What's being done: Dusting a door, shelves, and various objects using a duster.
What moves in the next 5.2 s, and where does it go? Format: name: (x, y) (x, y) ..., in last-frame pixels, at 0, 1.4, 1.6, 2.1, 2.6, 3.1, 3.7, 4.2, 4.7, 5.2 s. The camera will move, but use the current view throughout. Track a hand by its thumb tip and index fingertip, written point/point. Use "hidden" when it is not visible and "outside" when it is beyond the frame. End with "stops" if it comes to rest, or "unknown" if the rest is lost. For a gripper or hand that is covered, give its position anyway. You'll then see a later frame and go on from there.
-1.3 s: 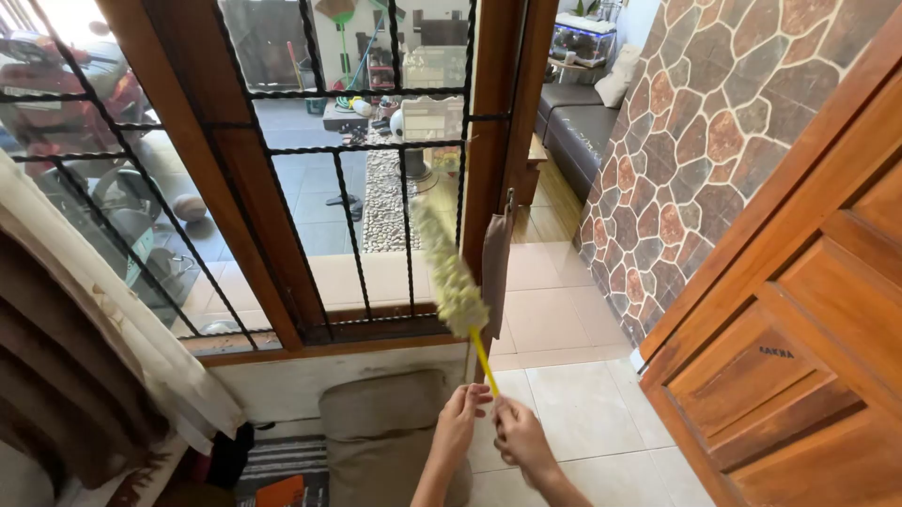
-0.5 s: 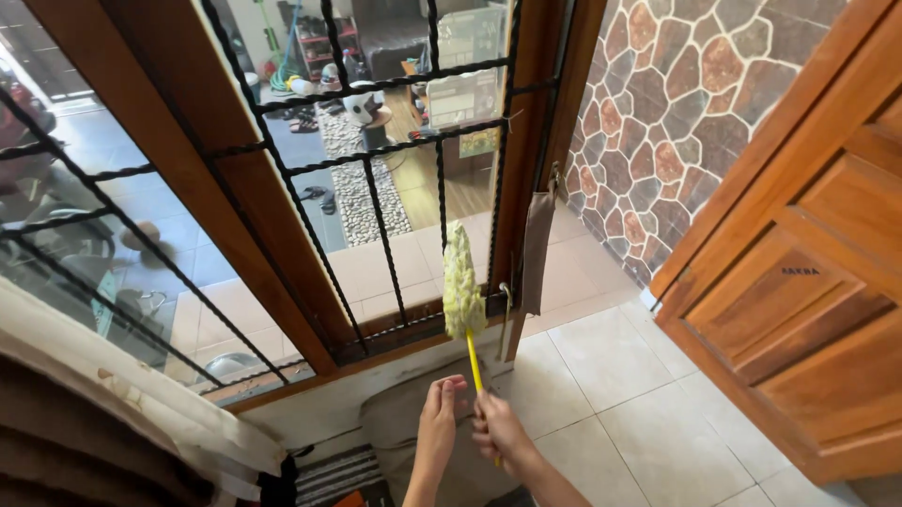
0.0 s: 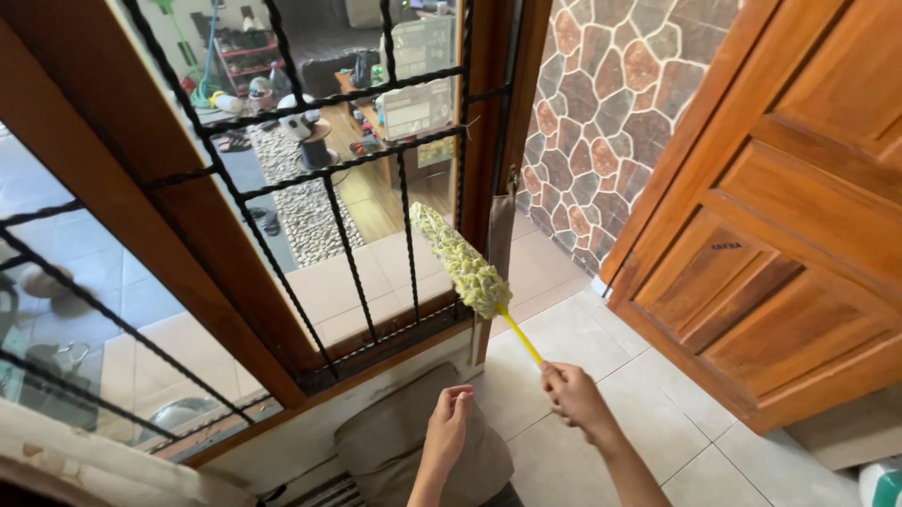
yellow fluffy duster: (476, 279) (502, 290) (503, 318) (488, 358) (488, 318) (487, 291) (466, 277) (456, 306) (437, 382) (423, 379)
left hand: (464, 391)/(470, 390) (506, 403)/(512, 400) (495, 410)/(498, 406) (485, 411)/(485, 403) (495, 400)/(503, 405) (498, 385)/(504, 395) (496, 378)/(502, 375) (483, 404)/(487, 407) (481, 452)/(484, 467) (458, 450)/(463, 466)
right hand: (543, 368)/(545, 391) (539, 397)/(537, 420) (540, 400)/(541, 425) (520, 430)/(525, 455) (512, 422)/(513, 453) (508, 401)/(509, 433) (507, 409)/(508, 439) (489, 427)/(492, 459) (491, 472)/(498, 497) (465, 463)/(472, 491)

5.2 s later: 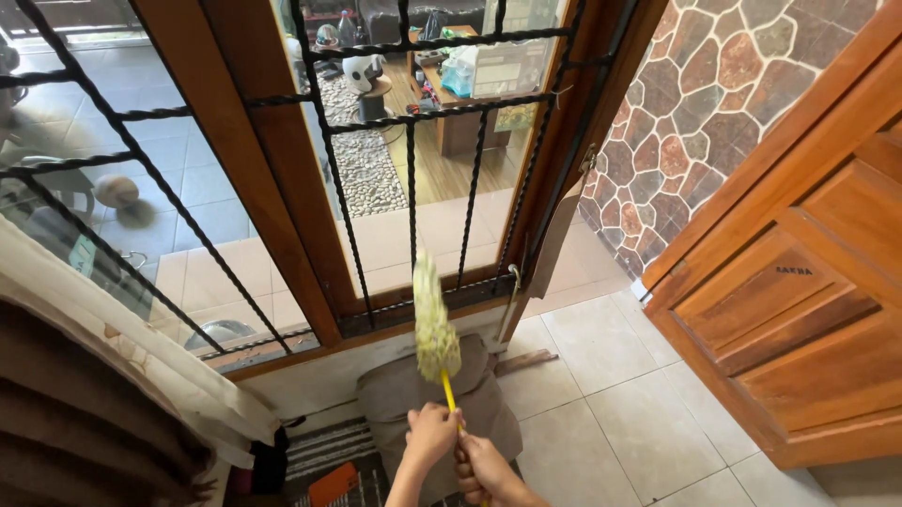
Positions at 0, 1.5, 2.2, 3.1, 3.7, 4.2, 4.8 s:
yellow fluffy duster: (435, 338) (359, 236) (368, 234) (364, 355) (397, 300) (604, 285) (821, 302)
left hand: (458, 412)/(460, 428) (438, 327)/(448, 338) (443, 323)/(441, 334) (431, 379)/(437, 391) (456, 350)/(454, 365) (637, 407)/(628, 414) (723, 424)/(735, 415)
right hand: (462, 425)/(465, 453) (456, 351)/(458, 376) (461, 345)/(461, 369) (447, 401)/(456, 420) (469, 371)/(475, 393) (625, 432)/(613, 436) outside

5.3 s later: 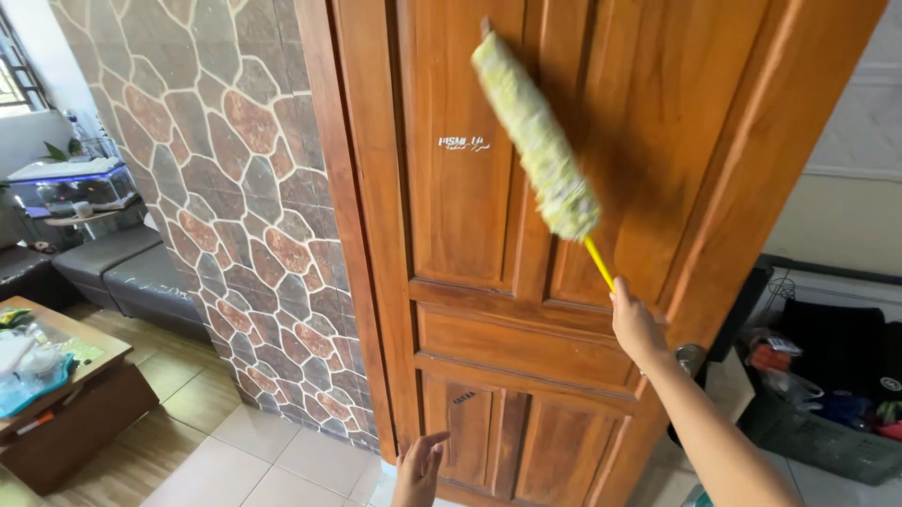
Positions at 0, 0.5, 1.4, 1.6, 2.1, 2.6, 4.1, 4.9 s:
yellow fluffy duster: (550, 162) (521, 119) (387, 229) (424, 344) (380, 273) (366, 180) (482, 182) (543, 282)
left hand: (440, 442)/(445, 434) (429, 386)/(434, 381) (445, 333)/(454, 329) (451, 364)/(464, 366) (432, 350)/(447, 352) (405, 299)/(424, 301) (455, 347)/(461, 343) (512, 369)/(517, 359)
right hand: (613, 292)/(616, 286) (602, 230)/(604, 224) (482, 301)/(481, 289) (486, 351)/(490, 358) (460, 335)/(460, 347) (440, 279)/(441, 294) (584, 270)/(587, 276) (672, 308)/(683, 305)

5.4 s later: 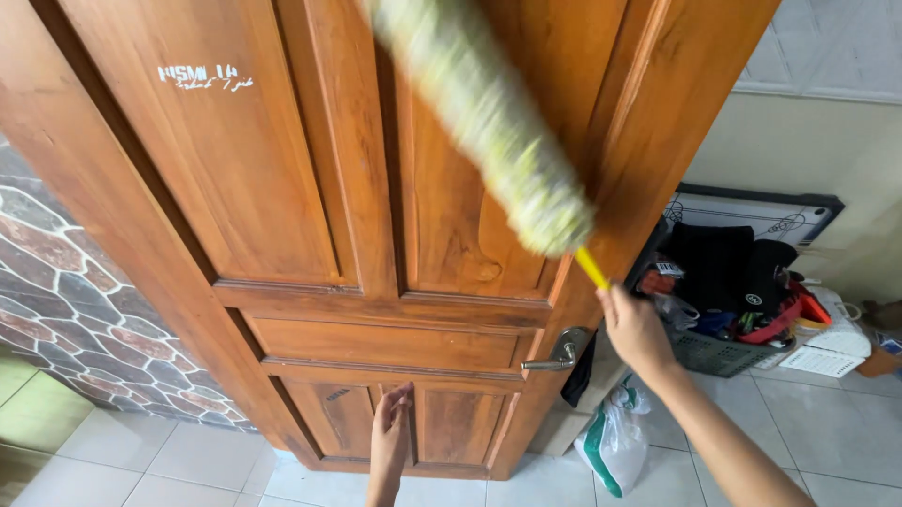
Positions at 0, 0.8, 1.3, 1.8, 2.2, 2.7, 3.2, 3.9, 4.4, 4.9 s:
yellow fluffy duster: (507, 148) (441, 350) (516, 147) (534, 220) (524, 328) (501, 246) (595, 132) (550, 178) (508, 257) (414, 300)
left hand: (402, 398)/(409, 388) (382, 492)/(388, 476) (403, 482)/(410, 467) (513, 411)/(514, 398) (539, 404)/(528, 370) (536, 378)/(530, 351) (521, 388)/(521, 353) (522, 391)/(516, 351) (522, 394)/(520, 346) (471, 364)/(475, 357)
right hand: (600, 293)/(605, 294) (560, 349)/(567, 339) (637, 285)/(644, 282) (704, 266)/(719, 260) (661, 343)/(663, 333) (653, 322)/(652, 321) (722, 265)/(720, 261) (723, 269)/(726, 264) (662, 279)/(681, 281) (547, 325)/(554, 321)

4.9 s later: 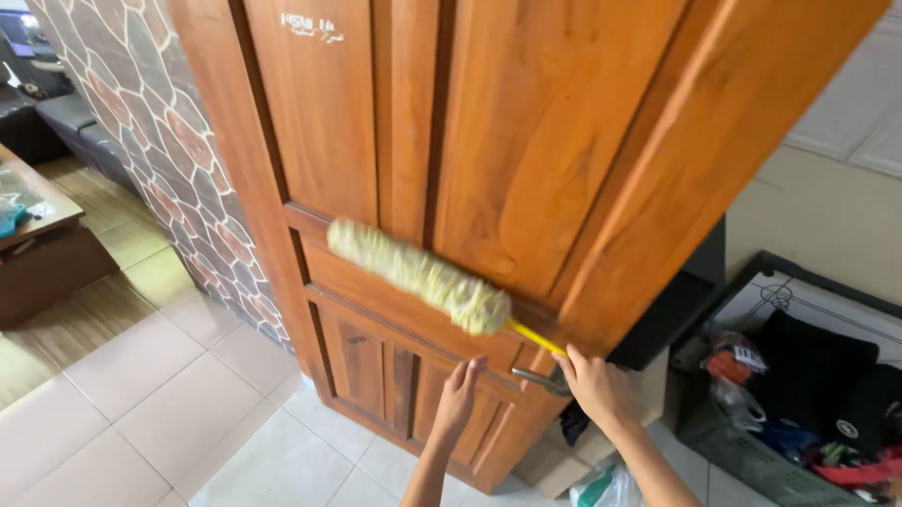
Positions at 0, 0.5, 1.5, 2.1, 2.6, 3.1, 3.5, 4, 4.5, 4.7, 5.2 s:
yellow fluffy duster: (443, 287) (428, 150) (342, 324) (353, 326) (406, 211) (453, 140) (491, 304) (523, 257) (581, 175) (513, 292) (639, 209)
left hand: (475, 367)/(484, 363) (405, 353)/(420, 347) (297, 380)/(313, 373) (324, 394)/(339, 389) (368, 383)/(385, 382) (414, 363)/(432, 363) (513, 382)/(522, 378) (611, 376)/(616, 362) (671, 325)/(680, 332) (602, 378)/(616, 389) (709, 392)/(708, 386)
right hand: (560, 357)/(571, 357) (491, 296)/(496, 310) (415, 362)/(423, 382) (429, 386)/(446, 410) (464, 349)/(475, 376) (540, 298)/(553, 317) (622, 383)/(638, 395) (659, 389)/(665, 402) (678, 368)/(675, 384) (640, 426)/(640, 437) (701, 427)/(698, 394)

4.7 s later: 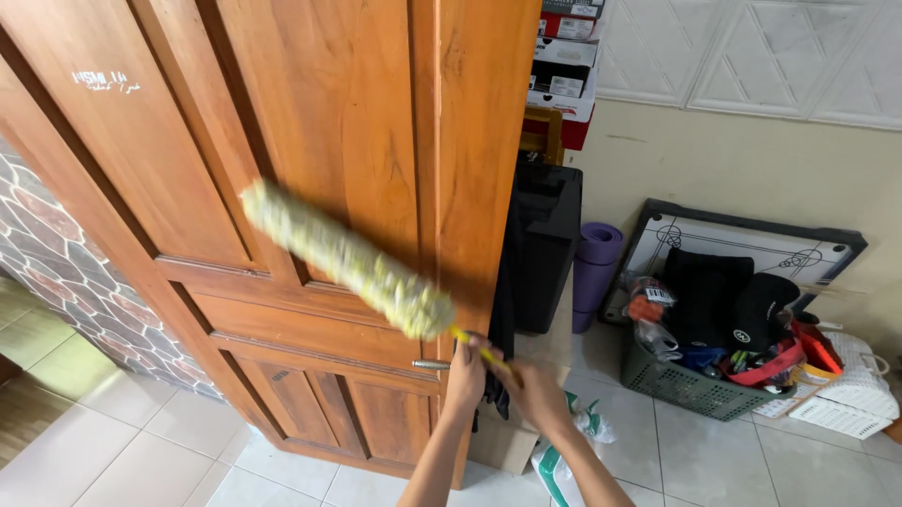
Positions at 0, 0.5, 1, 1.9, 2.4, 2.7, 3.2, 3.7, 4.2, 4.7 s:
yellow fluffy duster: (378, 279) (457, 185) (442, 276) (343, 126) (228, 277) (199, 104) (176, 274) (142, 281) (110, 197) (130, 247)
left hand: (472, 337)/(486, 343) (534, 325)/(535, 321) (522, 383)/(520, 372) (423, 247)/(429, 254) (322, 313)/(335, 315) (258, 231)/(281, 233) (243, 297)/(259, 301) (204, 331)/(217, 338) (180, 282)/(194, 291) (202, 303)/(219, 307)
right hand: (498, 369)/(505, 378) (540, 357)/(543, 330) (536, 407)/(537, 394) (454, 316)/(449, 326) (357, 346)/(358, 346) (317, 279)/(316, 293) (292, 328)/(298, 336) (227, 354)/(214, 371) (226, 328)/(226, 351) (247, 348)/(243, 360)

